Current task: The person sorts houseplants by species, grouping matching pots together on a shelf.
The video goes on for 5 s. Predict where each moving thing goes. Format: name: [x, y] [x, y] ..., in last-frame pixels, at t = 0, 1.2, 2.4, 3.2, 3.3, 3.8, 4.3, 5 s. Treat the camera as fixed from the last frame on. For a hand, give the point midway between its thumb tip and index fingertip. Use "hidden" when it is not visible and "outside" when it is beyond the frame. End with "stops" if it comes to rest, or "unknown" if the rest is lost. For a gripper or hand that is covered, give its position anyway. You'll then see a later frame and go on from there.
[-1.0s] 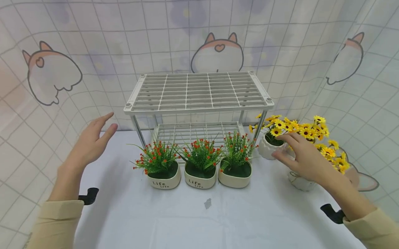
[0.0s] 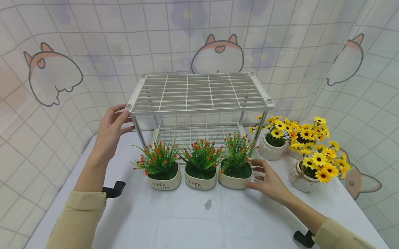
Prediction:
cream oval pot with red flowers: [236, 168] [245, 168] [236, 146] [209, 86] [204, 84] [181, 81] [167, 78] [160, 76]
right hand: [245, 170] [250, 167] [243, 145] [215, 92] [210, 90] [190, 86] [179, 86] [173, 91]

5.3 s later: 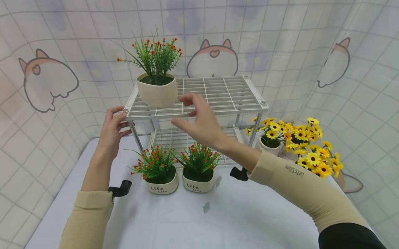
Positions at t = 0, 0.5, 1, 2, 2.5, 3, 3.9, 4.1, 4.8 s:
cream 'Life' pot with red flowers: [198, 172] [198, 172] [198, 172] [198, 172] [200, 172] [209, 173] [213, 159] [213, 154] [212, 109]
right hand: [177, 111] [210, 140] [228, 154] [204, 173] [203, 172] [213, 171] [219, 159] [219, 154] [220, 112]

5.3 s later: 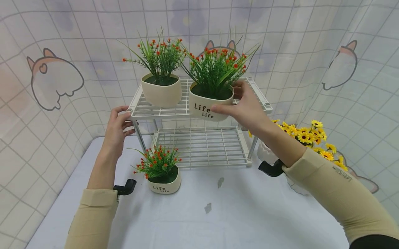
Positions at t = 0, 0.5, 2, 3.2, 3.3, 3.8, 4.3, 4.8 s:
cream 'Life' pot with red flowers: [211, 91] [201, 83] [202, 78] stops
right hand: [219, 97] [209, 87] [215, 99] [191, 168] [188, 170] [176, 174] [172, 174] [176, 176]

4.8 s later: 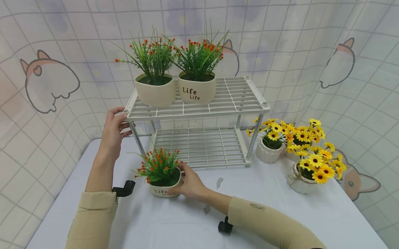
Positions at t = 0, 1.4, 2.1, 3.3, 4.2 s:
cream 'Life' pot with red flowers: [164, 176] [210, 166] [235, 145] [248, 78] [238, 74]
right hand: [172, 177] [218, 167] [241, 149] [253, 86] [246, 84]

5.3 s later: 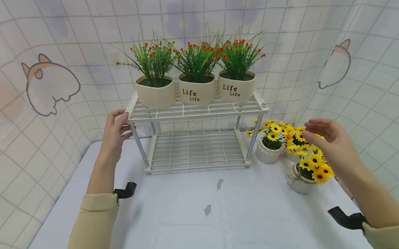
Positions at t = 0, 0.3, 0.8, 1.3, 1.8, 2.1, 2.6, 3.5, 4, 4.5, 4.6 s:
twine-tied white pot with yellow flowers: [307, 173] [307, 173] [307, 173] [307, 173] [307, 173] [306, 173] [306, 172] [303, 171] [292, 168] [267, 164] [260, 163]
right hand: [300, 127] [314, 145] [338, 158] [333, 174] [309, 178] [305, 172] [303, 167] [300, 166] [285, 165] [260, 164] [253, 164]

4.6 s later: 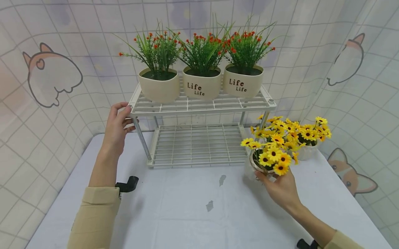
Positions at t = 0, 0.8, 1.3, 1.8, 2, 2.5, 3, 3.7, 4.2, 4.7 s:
twine-tied white pot with yellow flowers: [266, 162] [218, 150] [202, 146] [194, 144] [186, 142] [176, 139] stops
right hand: [257, 162] [215, 152] [202, 147] [197, 150] [191, 149] [180, 147] [179, 148] [199, 163] [229, 165] [264, 155]

